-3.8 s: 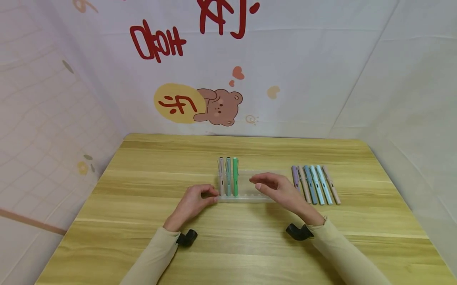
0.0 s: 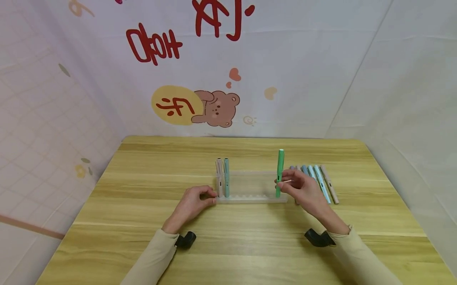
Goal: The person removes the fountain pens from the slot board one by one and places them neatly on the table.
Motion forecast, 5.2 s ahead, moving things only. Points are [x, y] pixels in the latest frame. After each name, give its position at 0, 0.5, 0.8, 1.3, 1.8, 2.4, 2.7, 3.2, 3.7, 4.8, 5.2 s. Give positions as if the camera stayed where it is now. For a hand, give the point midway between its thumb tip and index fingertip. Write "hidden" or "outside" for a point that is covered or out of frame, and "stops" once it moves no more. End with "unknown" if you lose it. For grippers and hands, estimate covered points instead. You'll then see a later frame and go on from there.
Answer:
bright green fountain pen: [279, 173] [299, 173] [309, 172] [324, 174] [335, 175] [342, 178] [342, 180] [338, 184] stops
right hand: [280, 182] [301, 180] [310, 180] [326, 181] [336, 182] [346, 184] [345, 186] [342, 188] [341, 189] [341, 189] [345, 187]

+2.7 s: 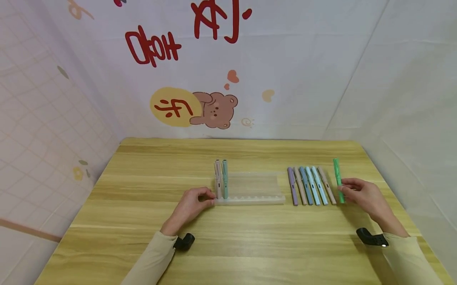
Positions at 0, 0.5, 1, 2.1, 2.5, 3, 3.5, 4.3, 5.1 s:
right hand: [342, 186] [339, 189] [338, 190] [338, 190] [342, 187] [340, 180] [322, 177] [279, 187] [244, 190]

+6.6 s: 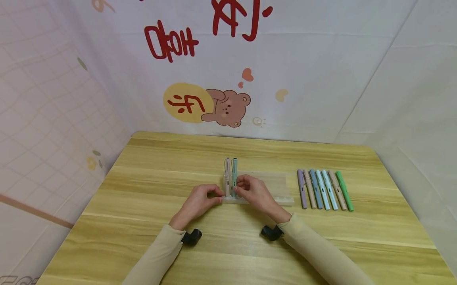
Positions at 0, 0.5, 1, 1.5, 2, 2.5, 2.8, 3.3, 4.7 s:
grayish teal fountain pen: [235, 177] [236, 177] [238, 174] [247, 173] [260, 174] [276, 173] [284, 173] [301, 174] [348, 178]
right hand: [234, 187] [234, 185] [237, 181] [246, 181] [260, 182] [277, 181] [284, 181] [301, 182] [350, 186]

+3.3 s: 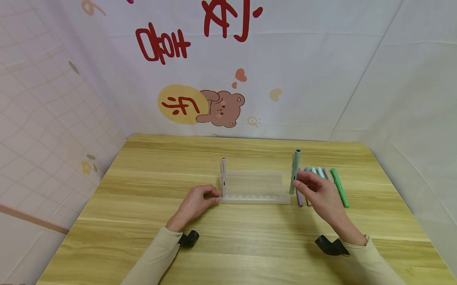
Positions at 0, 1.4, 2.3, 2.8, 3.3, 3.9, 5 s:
grayish teal fountain pen: [295, 172] [347, 178] [358, 185] [354, 187] [352, 187] [350, 188] [333, 181]
right hand: [296, 180] [345, 183] [358, 188] [355, 191] [353, 191] [357, 193] [343, 184]

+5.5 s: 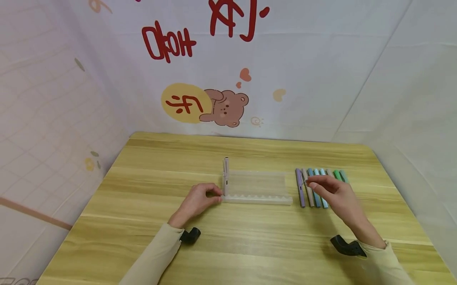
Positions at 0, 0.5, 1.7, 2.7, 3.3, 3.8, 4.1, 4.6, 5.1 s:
pale pink fountain pen: [226, 177] [226, 177] [226, 177] [226, 176] [226, 176] [227, 175] [228, 174] [235, 170] [247, 168]
right hand: [312, 184] [275, 188] [232, 187] [226, 187] [225, 188] [226, 185] [227, 183] [233, 180] [244, 180]

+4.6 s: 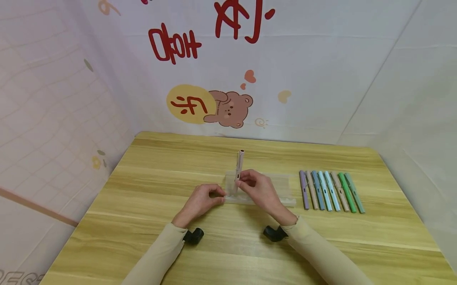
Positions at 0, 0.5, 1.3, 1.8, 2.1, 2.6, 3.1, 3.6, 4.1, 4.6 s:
pale pink fountain pen: [239, 171] [251, 169] [280, 172] [304, 174] [321, 175] [347, 178] [363, 185] [368, 192] [366, 193] [363, 194]
right hand: [237, 181] [248, 181] [279, 183] [306, 185] [322, 186] [350, 188] [366, 193] [370, 201] stops

